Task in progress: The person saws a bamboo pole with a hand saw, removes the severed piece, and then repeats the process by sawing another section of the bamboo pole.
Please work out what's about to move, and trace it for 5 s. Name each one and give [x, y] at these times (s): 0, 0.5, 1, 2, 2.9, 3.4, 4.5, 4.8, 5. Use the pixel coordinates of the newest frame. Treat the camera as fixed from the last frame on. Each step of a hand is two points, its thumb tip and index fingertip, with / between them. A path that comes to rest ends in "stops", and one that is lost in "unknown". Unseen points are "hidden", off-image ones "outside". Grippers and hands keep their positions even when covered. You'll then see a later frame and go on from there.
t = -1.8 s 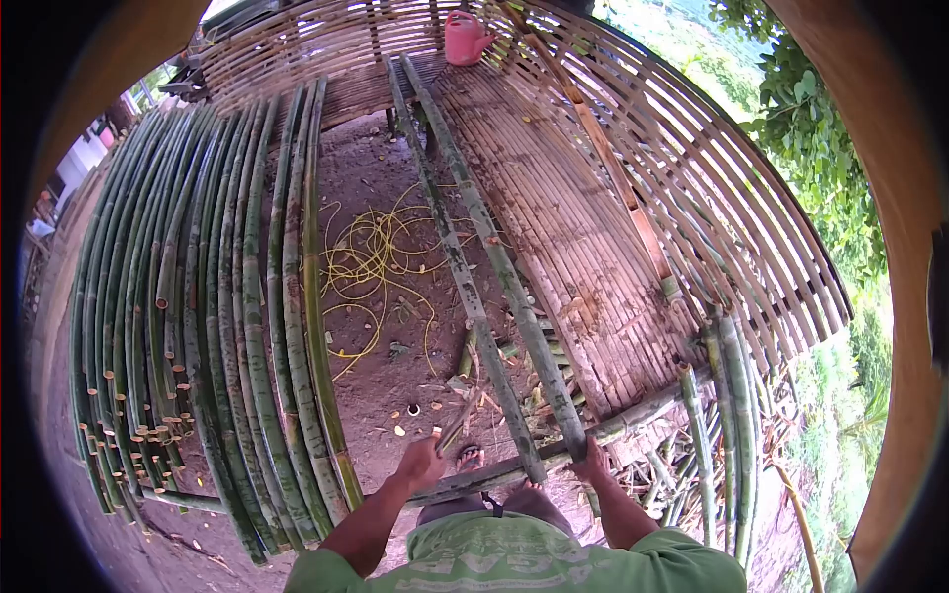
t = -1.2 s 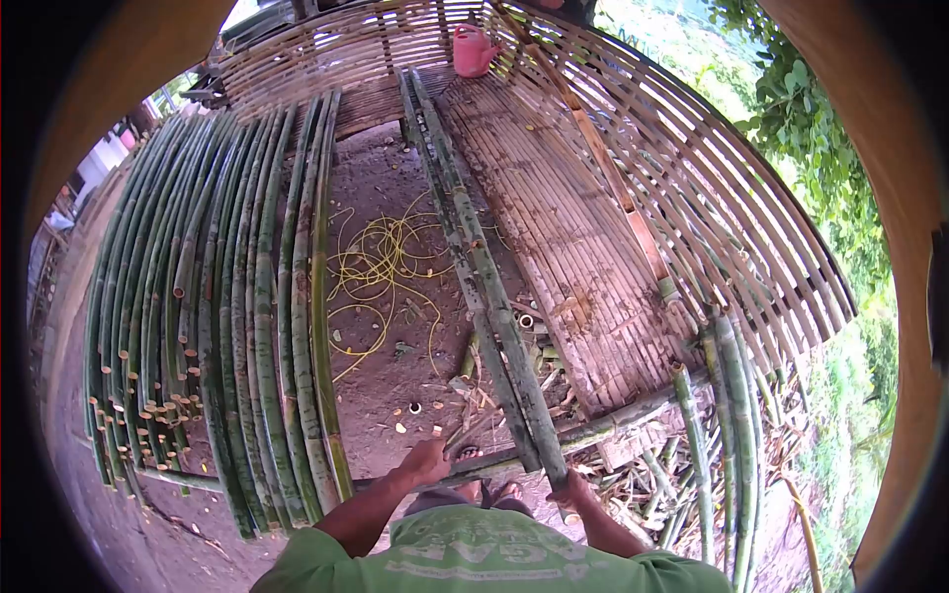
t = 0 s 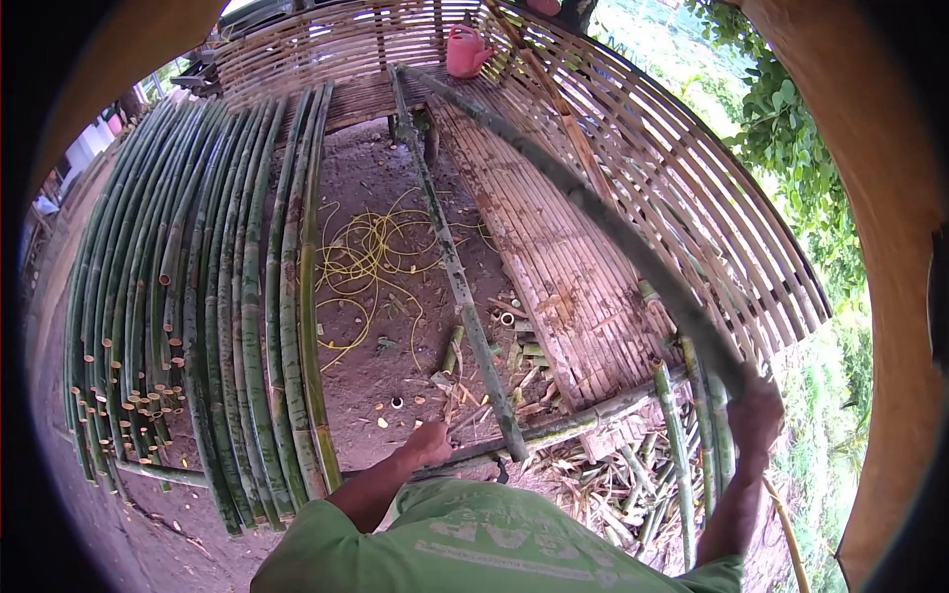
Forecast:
hacksaw: [467, 421] [457, 438] [401, 453] [538, 468] [525, 511] [516, 516] [506, 517] [549, 499] [505, 518]
mottled grey-green bamboo pole: [601, 215] [493, 285] [506, 325] [512, 330] [505, 373] [498, 381] stops
left hand: [448, 450]/[442, 444] [438, 458]/[431, 454] [377, 498]/[365, 497] [484, 496]/[476, 491] [475, 540]/[470, 537] [458, 543]/[455, 540] [444, 548]/[440, 543] [498, 523]/[496, 519] [452, 544]/[446, 541]
right hand: [747, 395]/[748, 366] [546, 480]/[564, 453] [547, 481]/[557, 469] [551, 461]/[548, 470] [529, 510]/[531, 504] [524, 510]/[527, 506] stops

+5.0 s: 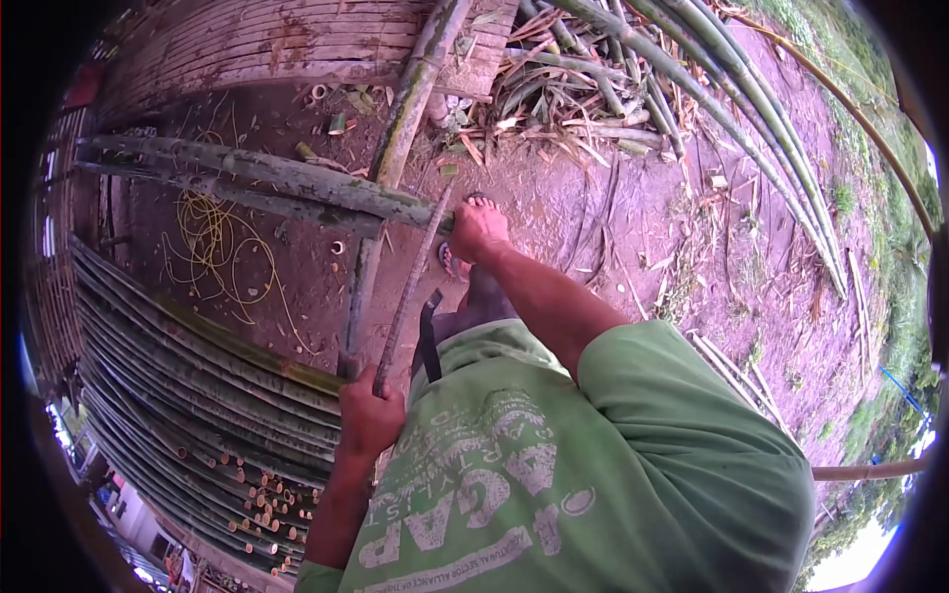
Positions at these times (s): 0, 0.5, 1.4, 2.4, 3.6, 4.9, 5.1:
hacksaw: [415, 279] [416, 259] [441, 213] [440, 206] [425, 243] [433, 220] [416, 279]
mottled grey-green bamboo pole: [274, 172] [273, 161] [284, 164] [288, 171] [248, 195] [259, 202] [247, 200]
left hand: [389, 376]/[385, 376] [393, 338]/[393, 337] [410, 296]/[407, 297] [412, 286]/[411, 284] [407, 316]/[405, 302] [416, 286]/[415, 275] [395, 371]/[390, 356]
right hand: [464, 231]/[466, 225] [463, 230]/[464, 220] [462, 237]/[464, 227] [454, 247]/[458, 239] [439, 251]/[454, 233] [447, 256]/[459, 240] [440, 260]/[455, 234]

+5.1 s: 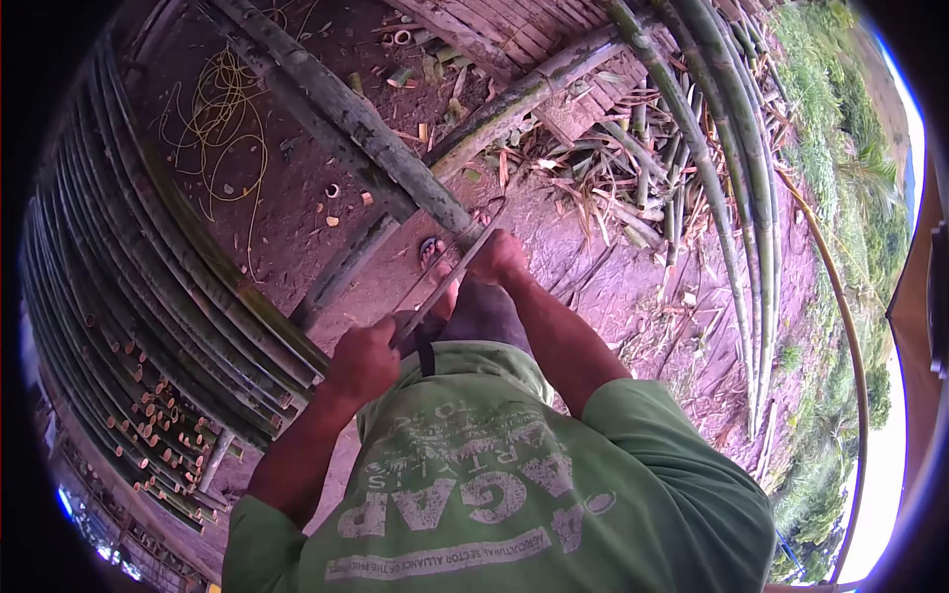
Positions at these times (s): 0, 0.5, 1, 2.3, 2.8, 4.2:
hacksaw: [452, 274] [441, 285] [452, 267] [477, 241] [461, 297] [247, 365]
mottled grey-green bamboo pole: [338, 101] [346, 93] [322, 122] [339, 105] [317, 40] [178, 144]
short bamboo offcut: hidden hidden hidden [476, 270] [816, 291] hidden
left hand: [390, 353]/[390, 336] [381, 359]/[381, 339] [402, 329]/[398, 318] [447, 276]/[444, 268] [384, 354]/[379, 346] [305, 447]/[301, 457]
right hand: [465, 264]/[485, 246] [472, 259]/[488, 243] [448, 297]/[451, 273] [477, 276]/[493, 262] [803, 290]/[808, 295] [387, 308]/[400, 272]

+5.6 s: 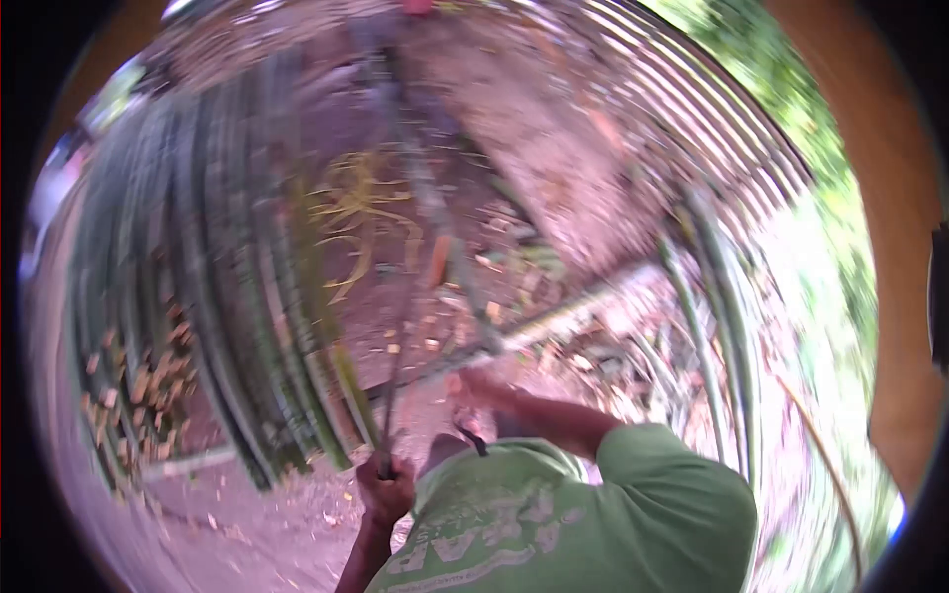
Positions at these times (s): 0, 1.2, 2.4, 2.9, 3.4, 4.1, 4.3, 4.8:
hacksaw: [408, 348] [535, 345] [490, 332] [530, 325] [552, 304] [542, 315] [525, 346] [534, 325]
glossy green tapered bamboo pole: [700, 348] [708, 327] [575, 189] [551, 259] [612, 242] [557, 246] [579, 279] [591, 278]
left hand: [405, 458]/[394, 470] [528, 398]/[524, 399] [481, 402]/[472, 406] [522, 384]/[510, 384] [547, 344]/[534, 346] [532, 368]/[519, 366] [494, 405]/[480, 405] [486, 348]/[483, 342]
right hand: [447, 394]/[447, 387] [694, 370]/[701, 356] [562, 112]/[580, 94] [639, 457]/[651, 432] [621, 402]/[626, 394] [624, 430]/[628, 418] [630, 432]/[635, 421] [635, 425]/[636, 414]

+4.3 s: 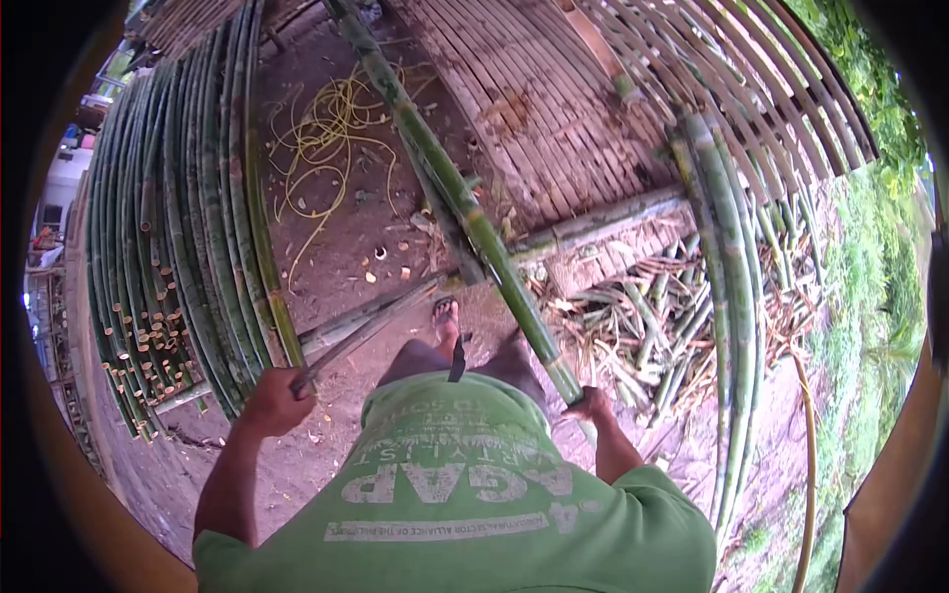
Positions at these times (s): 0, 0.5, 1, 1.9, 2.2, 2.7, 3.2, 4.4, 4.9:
hacksaw: [363, 332] [390, 303] [387, 309] [389, 336] [357, 346] [430, 297] [441, 294] [473, 331] [456, 346]
glossy green tapered bamboo pole: [482, 237] [496, 240] [449, 168] [451, 159] [448, 168] [455, 194] [456, 197] [468, 243] [466, 243]
left hand: [308, 397]/[296, 395] [320, 332]/[319, 326] [332, 351]/[332, 341] [362, 366]/[360, 361] [306, 384]/[301, 376] [355, 349]/[344, 350] [367, 337]/[361, 335] [407, 371]/[401, 371] [380, 385]/[379, 381]
right hand: [564, 415]/[579, 400] [567, 411]/[577, 395] [530, 359]/[546, 344] [525, 362]/[538, 348] [517, 353]/[531, 339] [500, 309]/[511, 302] [497, 312]/[510, 300] [503, 323]/[511, 330] [502, 316]/[511, 333]

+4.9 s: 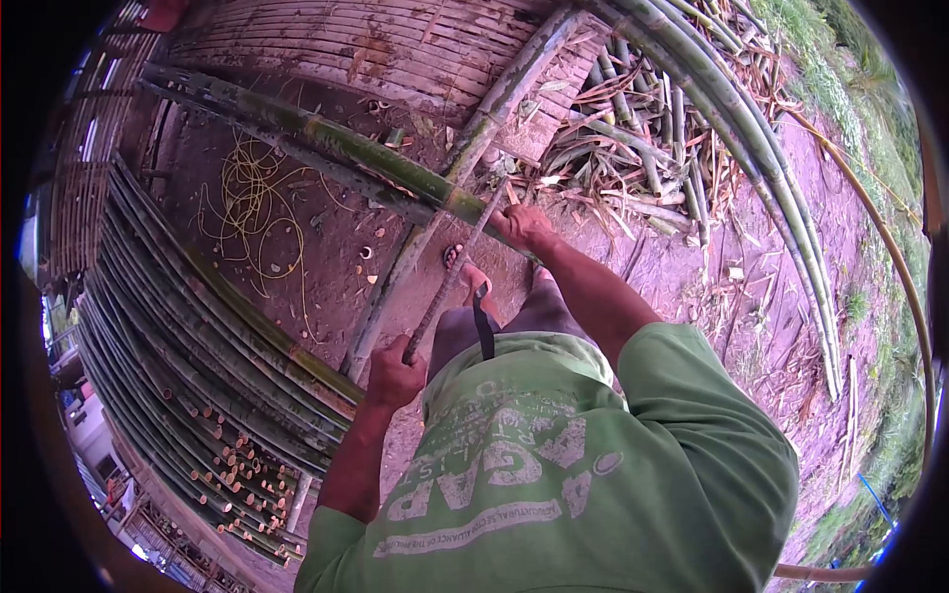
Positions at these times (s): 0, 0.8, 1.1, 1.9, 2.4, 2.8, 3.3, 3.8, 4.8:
hacksaw: [458, 267] [504, 262] [501, 285] [514, 268] [500, 288] [513, 271] [502, 299] [503, 304] [526, 288]
glossy green tapered bamboo pole: [408, 176] [447, 182] [455, 193] [458, 201] [457, 205] [447, 201] [437, 196] [432, 198] [444, 215]
left hand: [415, 354]/[411, 351] [456, 338]/[452, 337] [458, 374]/[453, 372] [475, 347]/[469, 342] [460, 381]/[456, 373] [477, 349]/[473, 340] [464, 394]/[459, 369] [473, 399]/[467, 373] [510, 382]/[500, 368]
right hand: [487, 214]/[510, 226] [532, 246]/[543, 237] [543, 257]/[546, 244] [537, 265]/[539, 253] [532, 268]/[535, 255] [522, 262]/[533, 252] [524, 271]/[527, 260] [511, 265]/[524, 253] [528, 267]/[527, 255]

